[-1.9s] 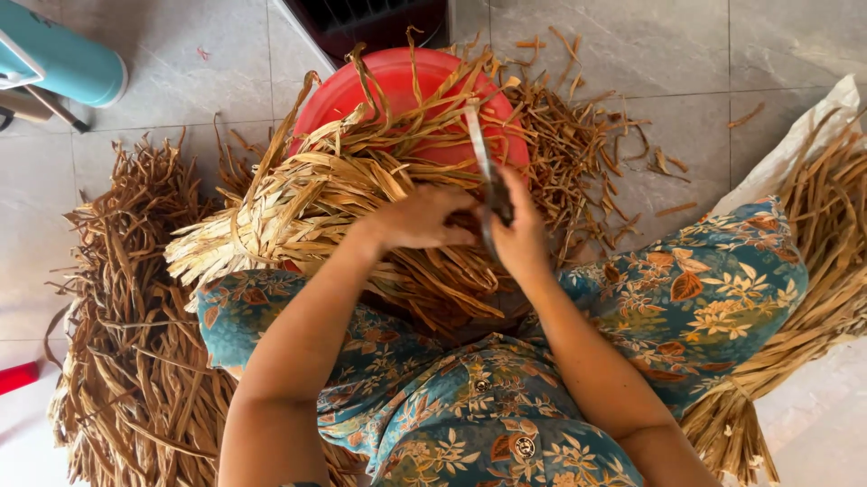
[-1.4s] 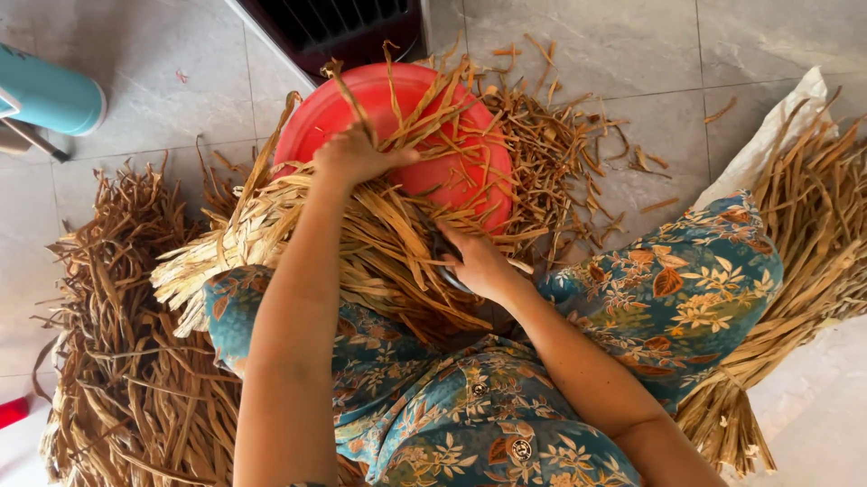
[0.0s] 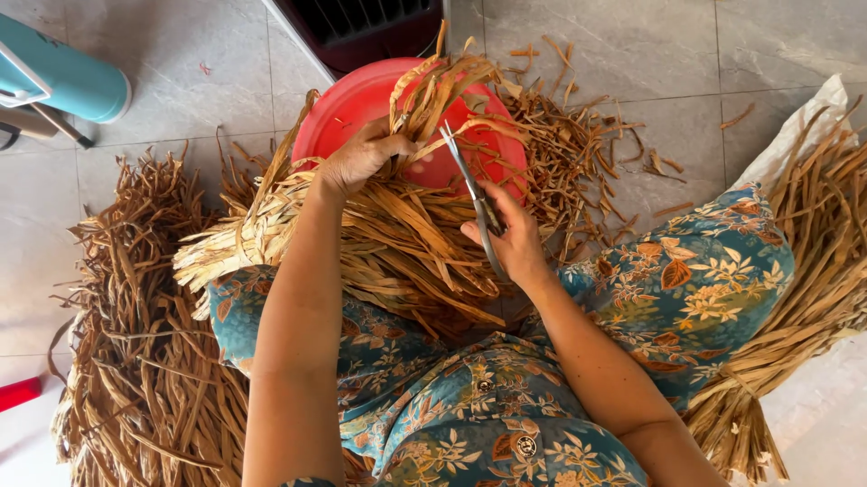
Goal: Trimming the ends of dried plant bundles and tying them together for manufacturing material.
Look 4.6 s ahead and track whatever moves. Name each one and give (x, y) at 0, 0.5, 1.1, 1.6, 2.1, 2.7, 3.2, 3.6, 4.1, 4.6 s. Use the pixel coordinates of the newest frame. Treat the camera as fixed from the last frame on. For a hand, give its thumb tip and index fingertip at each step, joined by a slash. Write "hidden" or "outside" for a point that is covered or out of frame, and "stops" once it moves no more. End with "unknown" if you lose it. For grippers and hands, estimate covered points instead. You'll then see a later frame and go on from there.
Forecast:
metal scissors with dark handles: (475, 193) (488, 202) (457, 200) (464, 201) (486, 203) (479, 196) (536, 185) (508, 209) (482, 202) (488, 202)
tied bundle of golden dried plant stalks: (349, 233) (347, 237) (351, 239) (351, 239) (351, 236) (353, 238) (357, 237) (361, 236) stops
left hand: (412, 145)/(426, 140) (399, 151)/(420, 135) (420, 169)/(430, 122) (425, 170)/(432, 122) (417, 161)/(430, 127) (434, 157)/(440, 144) (437, 150)/(441, 137) (432, 115)/(434, 118) (437, 128)/(444, 121) (438, 126)/(442, 130)
right hand: (463, 227)/(478, 183) (473, 238)/(485, 192) (447, 231)/(462, 192) (448, 236)/(466, 185) (469, 236)/(478, 200) (462, 220)/(475, 184) (517, 202)/(517, 181) (481, 242)/(494, 199) (462, 231)/(469, 191) (468, 228)/(473, 192)

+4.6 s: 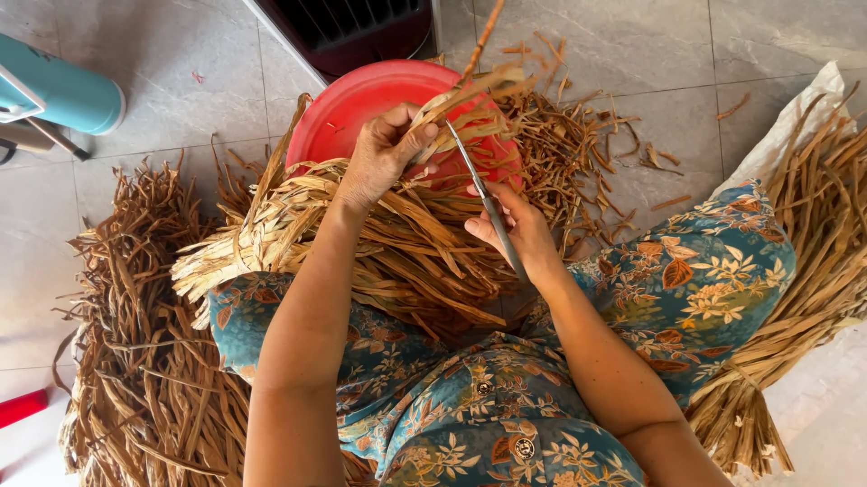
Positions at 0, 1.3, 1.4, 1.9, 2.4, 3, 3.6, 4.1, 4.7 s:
metal scissors with dark handles: (486, 200) (499, 216) (507, 209) (519, 205) (526, 203) (534, 197) (551, 192) (514, 198) (517, 208)
left hand: (433, 125)/(437, 128) (400, 114)/(405, 101) (402, 118)/(407, 104) (407, 123)/(408, 110) (428, 147)/(431, 134) (442, 159)/(448, 143) (421, 151)/(428, 136) (400, 153)/(404, 143) (375, 123)/(380, 110)
right hand: (466, 227)/(471, 190) (482, 239)/(477, 210) (495, 226)/(487, 200) (505, 230)/(497, 205) (502, 222)/(508, 199) (503, 217)/(515, 195) (523, 209)/(524, 190) (505, 207)/(493, 193) (514, 221)/(497, 199)

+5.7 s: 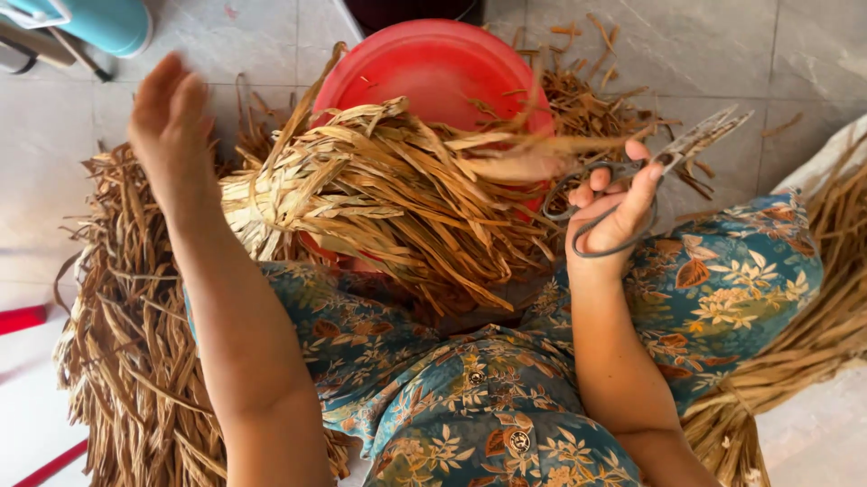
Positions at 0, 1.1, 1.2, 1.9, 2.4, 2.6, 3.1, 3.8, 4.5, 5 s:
metal scissors with dark handles: (648, 168) (746, 182) (752, 187) (785, 209) (664, 180) (533, 217) (490, 234) (584, 195) (561, 186) (529, 189)
tied bundle of golden dried plant stalks: (363, 189) (248, 101) (229, 76) (296, 73) (336, 139) (339, 145) (321, 133) (331, 120) (323, 106) (353, 108)
left hand: (199, 83)/(169, 57) (169, 118)/(174, 76) (108, 78)/(128, 27) (214, 108)/(218, 61) (273, 195)/(286, 168) (277, 205)/(293, 183) (354, 240)/(348, 239) (440, 126)/(450, 125) (460, 197)/(465, 173) (364, 69)/(354, 62)
right hand: (663, 173)/(633, 149) (766, 204)/(736, 164) (771, 205)/(737, 169) (804, 232)/(766, 191) (671, 183)/(650, 165) (530, 225)/(512, 216) (479, 240)/(472, 240) (560, 204)/(562, 182) (541, 197)/(534, 186) (508, 204)/(507, 187)

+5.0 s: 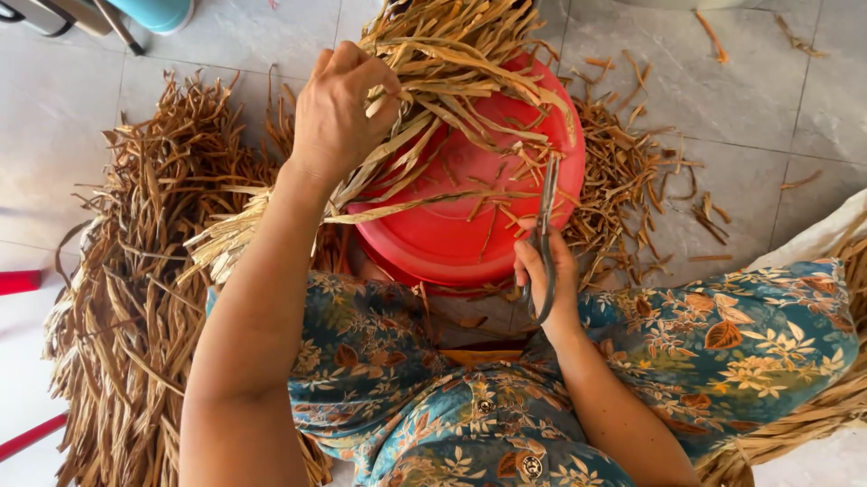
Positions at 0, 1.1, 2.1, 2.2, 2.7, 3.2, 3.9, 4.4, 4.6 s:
metal scissors with dark handles: (542, 230) (480, 103) (564, 156) (554, 170) (571, 210) (551, 219) (606, 206) (552, 203) (514, 210)
tied bundle of golden dried plant stalks: (373, 129) (352, 139) (331, 141) (339, 143) (351, 142) (364, 133) (365, 127) (354, 137) (348, 141)
left hand: (394, 98)/(386, 91) (399, 112)/(393, 88) (461, 118)/(451, 120) (487, 129)/(486, 122) (564, 140)/(573, 118) (539, 140)/(548, 112) (360, 183)/(343, 158) (337, 170)/(323, 167) (322, 165)/(324, 173)
right hand: (520, 243)/(519, 225) (450, 133)/(455, 96) (534, 180)/(533, 144) (526, 188)/(523, 163) (541, 222)/(551, 188) (523, 234)/(533, 193) (582, 207)/(589, 185) (527, 217)/(532, 189) (488, 231)/(493, 201)

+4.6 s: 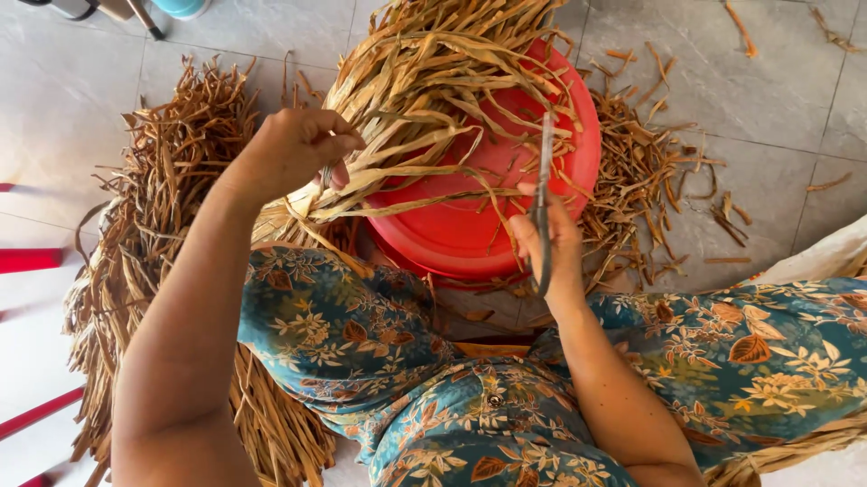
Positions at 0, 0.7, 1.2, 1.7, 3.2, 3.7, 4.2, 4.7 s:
metal scissors with dark handles: (542, 200) (471, 120) (503, 151) (656, 214) (714, 214) (521, 233) (608, 202) (651, 183)
tied bundle of golden dried plant stalks: (379, 119) (364, 116) (378, 122) (401, 116) hidden hidden outside (423, 130)
left hand: (354, 140)/(354, 150) (391, 135)/(413, 116) (396, 115)/(415, 93) (345, 158)/(325, 89) unknown
right hand: (513, 220)/(520, 190) (435, 146)/(449, 113) (469, 169)/(484, 143) (626, 214)/(643, 198) (681, 207)/(697, 194) (516, 256)/(531, 216) (585, 200)/(590, 193) (634, 193)/(638, 180)

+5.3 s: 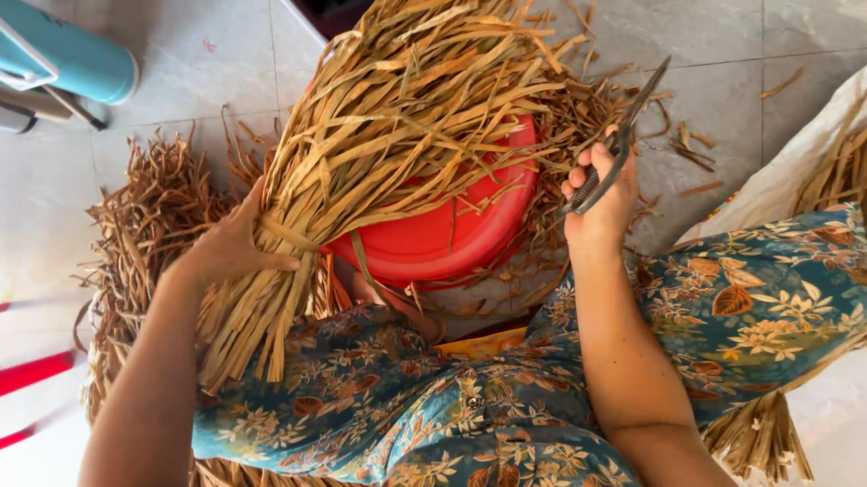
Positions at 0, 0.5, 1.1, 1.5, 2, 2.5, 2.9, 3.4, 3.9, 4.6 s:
metal scissors with dark handles: (616, 141) (562, 181) (553, 198) (559, 170) (569, 161) (432, 193) (429, 199) (396, 207) (456, 185) (415, 211)
tied bundle of golden dried plant stalks: (355, 152) (330, 167) (316, 174) (319, 183) (322, 177) (311, 180) (311, 173) (290, 184) (282, 188) (296, 183)
left hand: (296, 264)/(264, 175) (236, 271)/(228, 227) (220, 268)/(215, 228) (226, 274)/(209, 232) (233, 267)/(212, 224) (277, 150)/(281, 140) (375, 110)/(374, 98) (380, 149)/(373, 139) (371, 138)/(365, 125) (330, 158)/(327, 151)
right hand: (599, 146)/(608, 130) (562, 187)/(552, 179) (551, 192)/(545, 194) (554, 165)/(545, 177) (546, 166)/(556, 152) (418, 218)/(433, 178) (419, 226)/(435, 185) (391, 244)/(400, 192) (438, 204)/(443, 176) (406, 238)/(415, 194)

